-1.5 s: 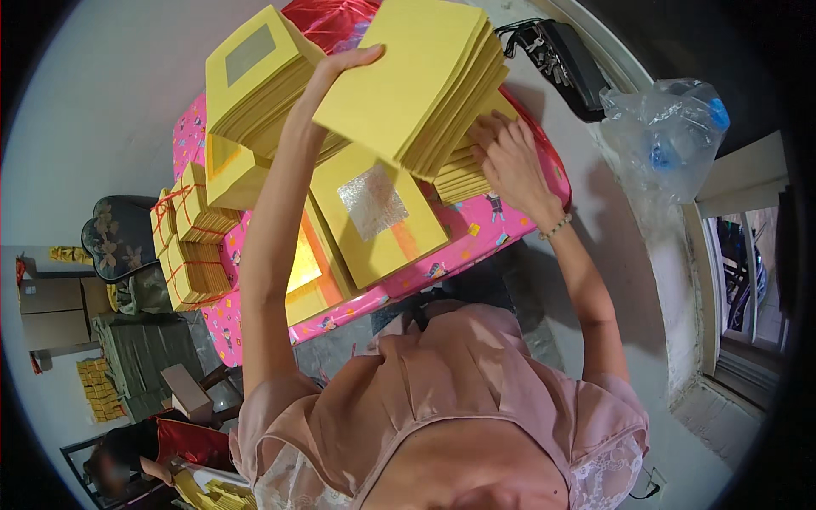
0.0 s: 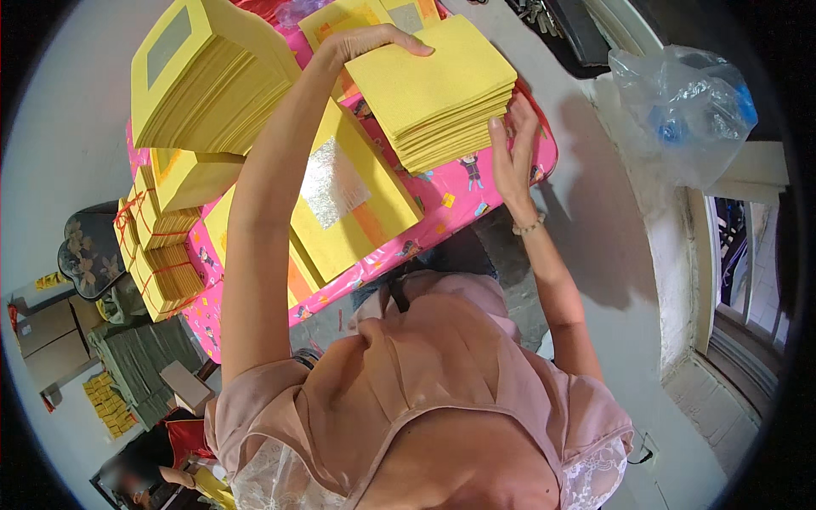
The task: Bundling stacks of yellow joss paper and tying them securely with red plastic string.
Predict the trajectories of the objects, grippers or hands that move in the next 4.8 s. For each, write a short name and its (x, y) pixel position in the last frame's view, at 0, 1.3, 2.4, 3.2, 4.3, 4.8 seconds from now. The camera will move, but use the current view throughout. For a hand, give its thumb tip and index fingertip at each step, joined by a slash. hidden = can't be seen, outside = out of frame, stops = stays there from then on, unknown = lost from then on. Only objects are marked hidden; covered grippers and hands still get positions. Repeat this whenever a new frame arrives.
red plastic string: hidden hidden (495, 22) (429, 65) (449, 111) (447, 106)
left hand: (431, 56)/(429, 58) (436, 73)/(435, 74) (444, 76)/(452, 36) (432, 41)/(430, 37) (411, 33)/(415, 32) (409, 32)/(403, 23)
right hand: (494, 118)/(516, 96) (463, 152)/(495, 121) (526, 42)/(532, 46) (438, 87)/(448, 89) (454, 183)/(455, 167) (498, 149)/(488, 147)

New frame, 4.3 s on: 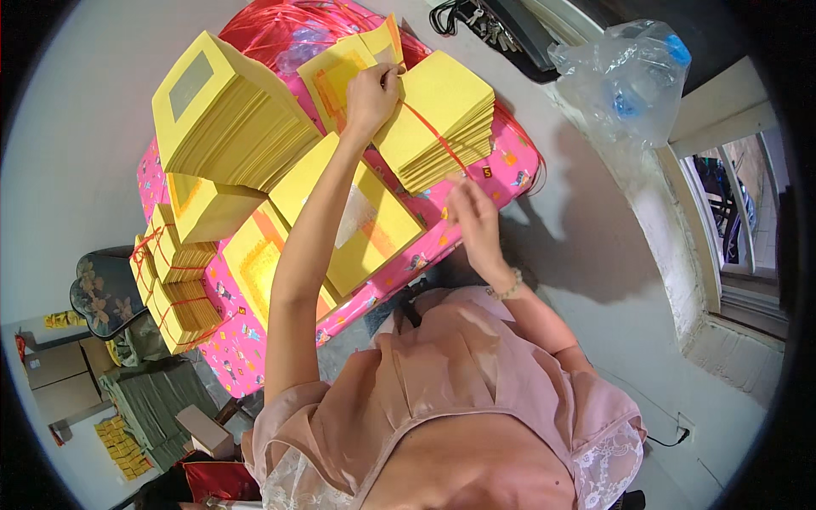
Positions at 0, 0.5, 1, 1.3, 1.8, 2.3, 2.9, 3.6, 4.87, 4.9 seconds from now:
red plastic string: (436, 134) (434, 129) (436, 127) (434, 128) (432, 129) (429, 136) (425, 140) (445, 159) (451, 113) (447, 120)
left hand: (395, 70)/(399, 69) (394, 69)/(388, 62) (397, 68)/(390, 76) (395, 63)/(387, 72) (402, 73)/(394, 77) (411, 106)/(412, 97) (395, 105)/(412, 104) (385, 81)/(400, 84) (358, 96)/(365, 100) (358, 99)/(365, 103)
right hand: (448, 194)/(447, 182) (483, 160)/(474, 161) (487, 167)/(478, 172) (476, 169)/(471, 179) (464, 177)/(460, 182) (464, 180)/(456, 183) (463, 180)/(458, 184) (492, 118)/(483, 121) (461, 86)/(466, 84) (462, 86)/(468, 84)

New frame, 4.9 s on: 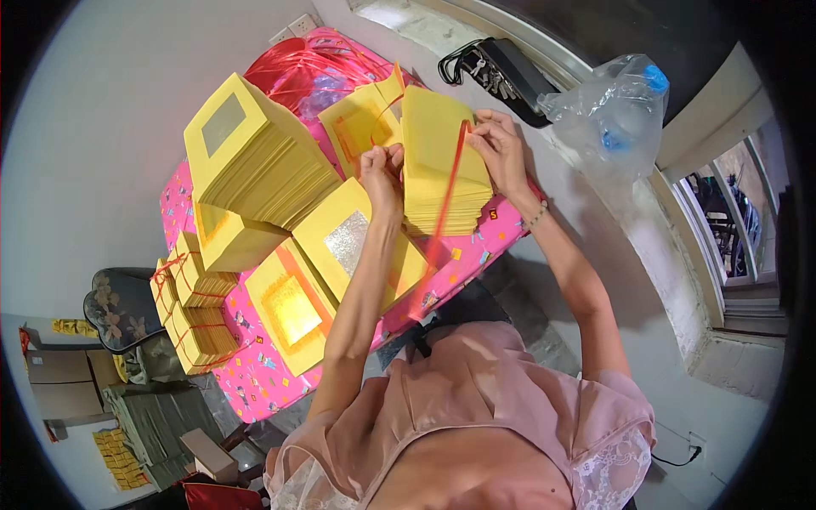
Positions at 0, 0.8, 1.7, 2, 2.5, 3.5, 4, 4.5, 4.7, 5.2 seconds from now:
stack of folded yellow joss paper: (444, 161) (461, 174) (473, 184) (477, 178) (471, 182) (468, 180) stops
red plastic string: (455, 166) (423, 153) (438, 121) (472, 125) (475, 129) (474, 129) (474, 132) (469, 129) (468, 131) (464, 158)
left hand: (375, 146)/(381, 150) (396, 157)/(404, 157) (468, 133)/(471, 135) (466, 129)/(471, 131) (468, 133)/(470, 132) (465, 133)/(467, 130) (463, 136)/(465, 133) (458, 132)/(461, 130) (455, 135)/(459, 133) (442, 162)/(443, 162)
right hand: (468, 134)/(473, 132) (470, 135)/(468, 132) (460, 127)/(462, 122) (485, 126)/(494, 134) (478, 149)/(497, 155) (482, 141)/(470, 136) (484, 145)/(470, 136) (478, 124)/(467, 129) (476, 123)/(471, 129) (492, 140)/(490, 148)

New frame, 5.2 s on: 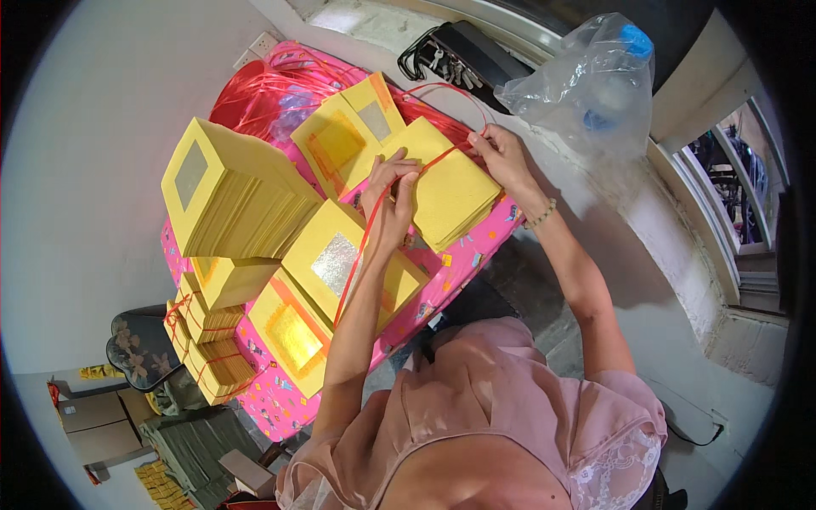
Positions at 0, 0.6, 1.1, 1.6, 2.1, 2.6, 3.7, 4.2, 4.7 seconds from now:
stack of folded yellow joss paper: (442, 182) (438, 185) (441, 185) (441, 185) (433, 183) (444, 182) (444, 168) (446, 171) (442, 163)
red plastic string: (440, 158) (439, 156) (428, 172) (423, 170) (422, 170) (436, 172) (444, 162) (451, 166) (466, 181)
left hand: (414, 169)/(416, 169) (404, 170)/(406, 172) (404, 167)/(406, 169) (391, 131)/(390, 134) (400, 130)/(401, 135) (385, 147)/(394, 151) (379, 151)/(389, 150) (367, 152)/(377, 148) (365, 119)/(378, 123)
right hand: (468, 133)/(469, 141) (497, 135)/(497, 140) (523, 228)/(515, 235) (488, 233)/(484, 236) (475, 227)/(472, 229) (506, 203)/(505, 204) (512, 161)/(505, 156) (510, 154)/(509, 150) (502, 169)/(499, 169)

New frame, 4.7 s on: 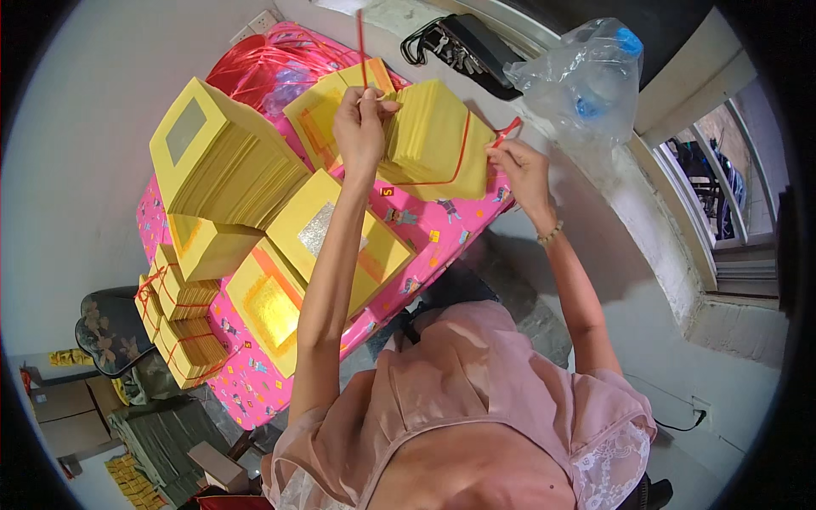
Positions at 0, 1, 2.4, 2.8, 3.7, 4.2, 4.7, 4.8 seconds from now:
stack of folded yellow joss paper: (437, 140) (454, 161) stops
red plastic string: (459, 159) (480, 122) (493, 145) (502, 144) (501, 142) (492, 150) (503, 148) (502, 146)
left hand: (368, 91)/(380, 97) (489, 141)/(484, 144) (486, 146)/(495, 140) (490, 149)/(496, 141) (499, 133)/(496, 132) (481, 133)/(477, 136) (494, 136)/(489, 136) (495, 140)/(491, 138)
right hand: (492, 152)/(490, 153) (494, 125)/(495, 119) (508, 136)/(510, 135) (518, 150)/(522, 142) (512, 160)/(515, 160) (509, 157)/(509, 158) (524, 155)/(526, 152) (520, 153)/(521, 149)

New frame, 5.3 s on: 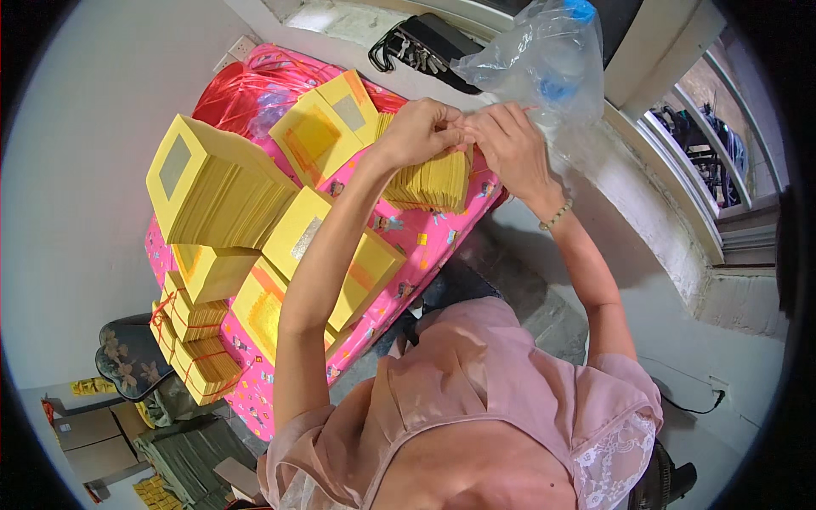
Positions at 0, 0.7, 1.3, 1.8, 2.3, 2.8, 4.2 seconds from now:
red plastic string: (467, 134) (468, 163) (466, 161) (465, 154) (460, 152) (458, 150) (449, 156)
left hand: (467, 139)/(461, 144) (463, 144)/(456, 150) (449, 156)/(462, 151) (454, 154)/(461, 146) (447, 150)/(454, 142) (419, 153)/(420, 145) (426, 115)/(420, 113)
right hand: (477, 136)/(478, 128) (481, 177)/(482, 180) (471, 147)/(463, 136) (471, 146)/(464, 139) (472, 149)/(473, 144) (479, 152)/(482, 146) (435, 119)/(431, 116)

